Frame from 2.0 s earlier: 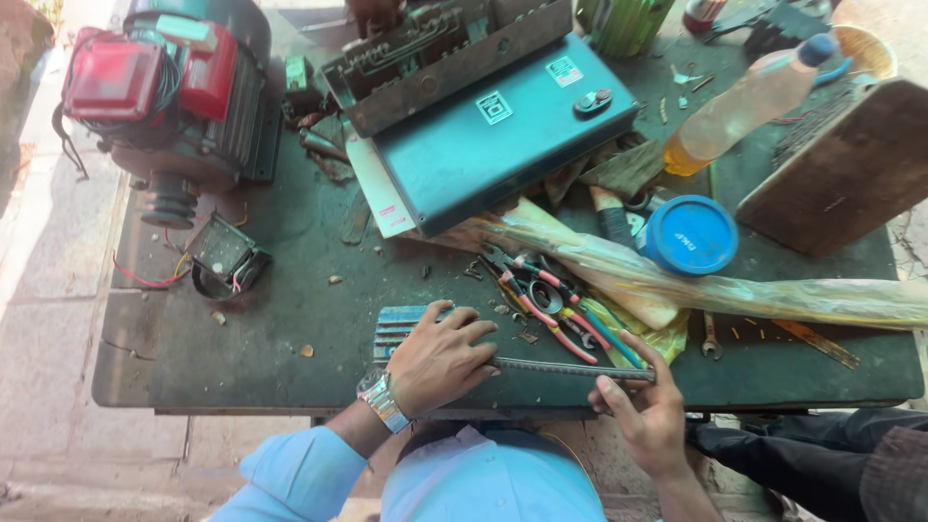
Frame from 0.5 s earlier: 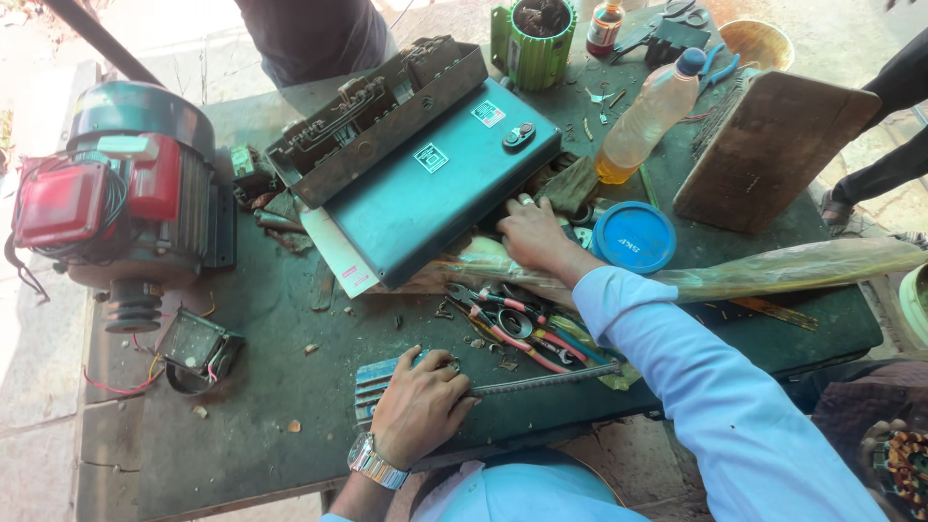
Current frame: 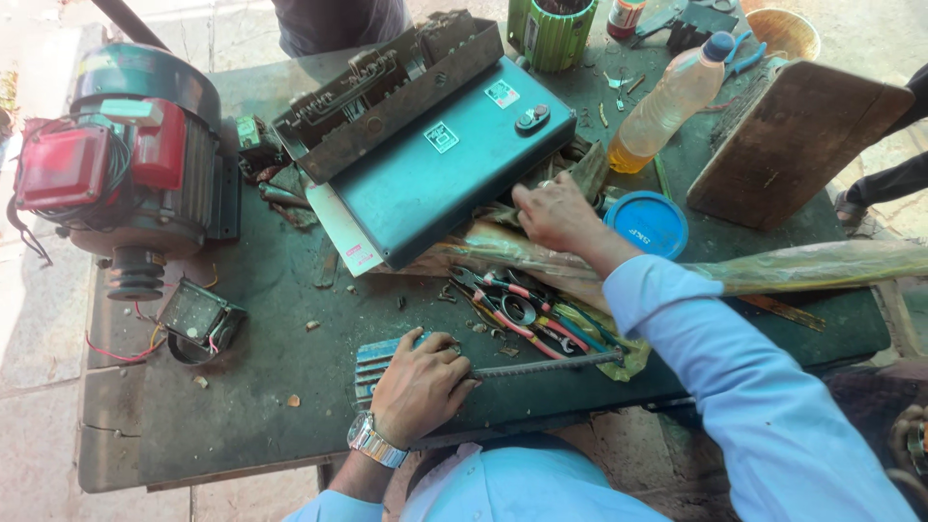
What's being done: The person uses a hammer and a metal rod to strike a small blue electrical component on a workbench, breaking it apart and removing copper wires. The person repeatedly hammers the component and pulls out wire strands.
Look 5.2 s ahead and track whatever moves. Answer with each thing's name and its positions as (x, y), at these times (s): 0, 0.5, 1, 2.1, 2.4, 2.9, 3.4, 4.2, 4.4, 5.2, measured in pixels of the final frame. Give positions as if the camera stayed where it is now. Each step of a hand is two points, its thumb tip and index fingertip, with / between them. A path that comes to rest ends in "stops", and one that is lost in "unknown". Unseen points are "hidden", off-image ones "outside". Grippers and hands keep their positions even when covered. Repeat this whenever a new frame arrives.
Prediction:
dirty brown rag: (583, 171) (561, 193) (548, 212) stops
right hand: (514, 218)/(523, 205) (591, 242)/(590, 242) (559, 130)/(555, 121) (529, 82)/(508, 78) (531, 96)/(509, 88) (527, 85)/(522, 92) (526, 94)/(518, 95) (529, 96)/(525, 99) (530, 93)/(519, 93) (528, 98)/(519, 95)

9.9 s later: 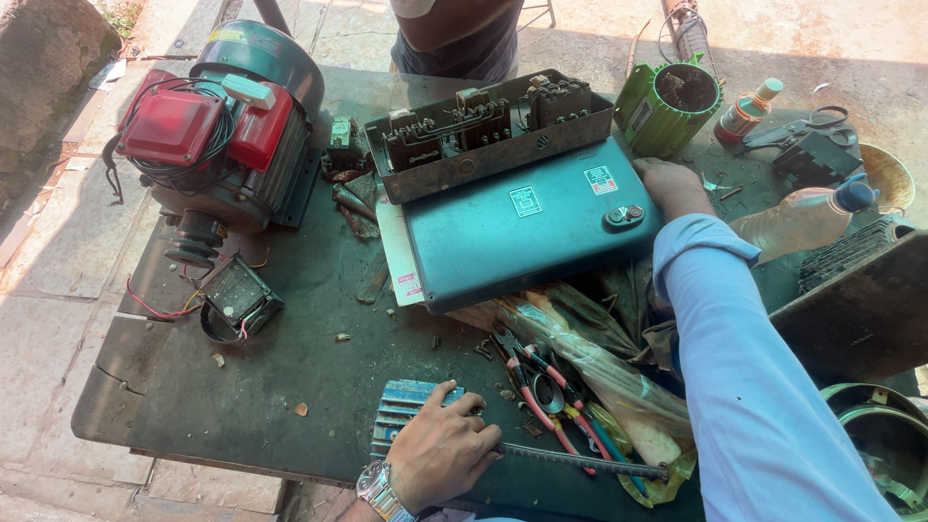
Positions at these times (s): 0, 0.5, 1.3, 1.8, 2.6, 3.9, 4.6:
right hand: (639, 174)/(627, 164) (632, 175)/(625, 165) (626, 183)/(625, 162) (627, 181)/(627, 163) (635, 173)/(626, 172) (644, 178)/(638, 172) (593, 121)/(592, 111)

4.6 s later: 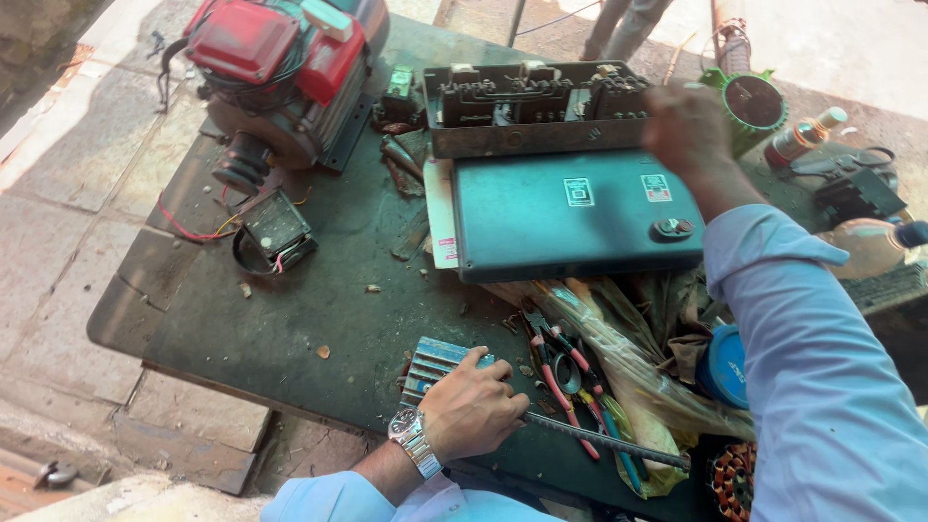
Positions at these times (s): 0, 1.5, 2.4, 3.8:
blue finned motor housing: (441, 377) (473, 391) (458, 384) (449, 379)
open metal switch box with contactors: (539, 109) (507, 75) (517, 68) (517, 68)
left hand: (520, 428)/(503, 415) (553, 439)/(537, 433) (528, 432)/(516, 426) (522, 433)/(510, 421)
right hand: (650, 113)/(651, 103) (562, 139)/(545, 139) (675, 165)/(718, 166) unknown

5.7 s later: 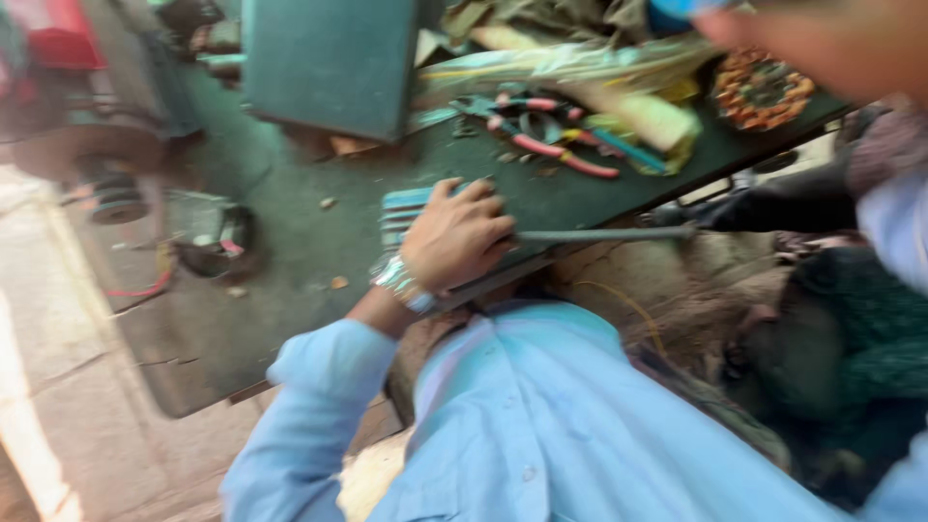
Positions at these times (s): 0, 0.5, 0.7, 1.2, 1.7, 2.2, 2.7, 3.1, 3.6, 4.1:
blue finned motor housing: (420, 223) (427, 212) (416, 217) (407, 218) (404, 218) (397, 213) (391, 209) (403, 208) stops
ribbed metal rod: (594, 235) (612, 218) (594, 218) (560, 211) (553, 209) (540, 202) (528, 199) (559, 190) (554, 193) (557, 204)
hammer: hidden (801, 341) (766, 310) (830, 279) (831, 281) (729, 293) (631, 293) (743, 271) (660, 284) (757, 267)
left hand: (512, 249)/(502, 237) (513, 236)/(525, 220) (502, 244)/(502, 229) (486, 234)/(482, 220) (479, 228)/(473, 219) (470, 221)/(461, 217) (465, 221)/(461, 211) (483, 214)/(485, 199) (492, 213)/(475, 207) (488, 222)/(474, 216)
right hand: (803, 39)/(799, 21) (801, 339)/(798, 323) (745, 330)/(737, 313) (813, 283)/(780, 266) (833, 281)/(793, 265) (738, 286)/(707, 278) (631, 290)/(612, 285) (724, 274)/(710, 267) (641, 284)/(641, 275) (745, 264)/(730, 271)

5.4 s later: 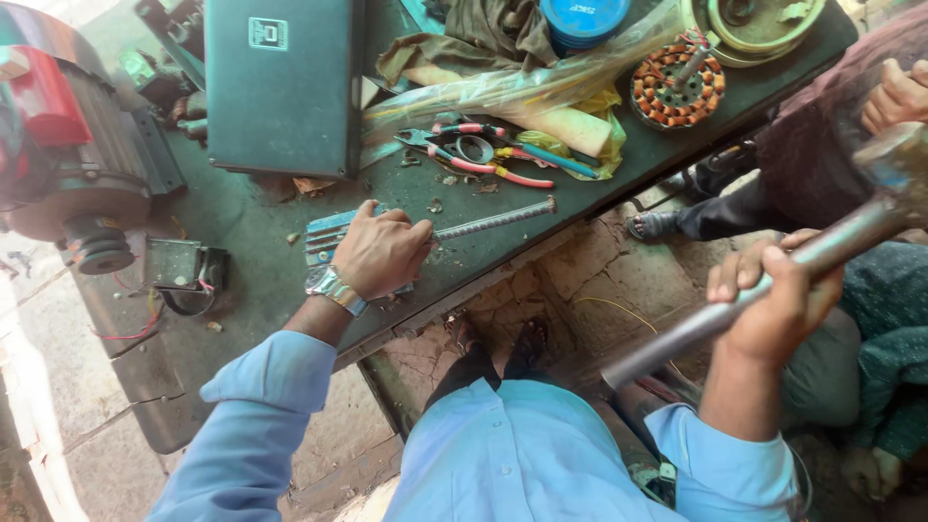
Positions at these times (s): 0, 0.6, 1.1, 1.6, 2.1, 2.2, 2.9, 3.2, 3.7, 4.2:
ribbed metal rod: (489, 220) (466, 202) (476, 209) (492, 229) (493, 225) (490, 226) (490, 229) (489, 230) (483, 229) (474, 229)
hammer: (805, 261) (622, 276) (621, 273) (604, 280) (617, 285) (617, 287) (609, 298) (605, 299) (652, 282) (761, 284)
left hand: (430, 244)/(416, 244) (412, 236)/(406, 228) (412, 242)/(409, 233) (424, 249)/(416, 244) (421, 248)/(423, 238) (420, 248)/(428, 234) (439, 248)/(430, 236) (436, 251)/(423, 241) (428, 250)/(417, 243) (421, 250)/(413, 242)
right hand: (727, 256)/(733, 251) (598, 284)/(601, 272) (598, 281)/(601, 267) (585, 291)/(587, 273) (597, 295)/(598, 278) (594, 297)/(596, 280) (586, 309)/(589, 290) (581, 311)/(588, 293) (616, 297)/(623, 285) (690, 281)/(711, 271)

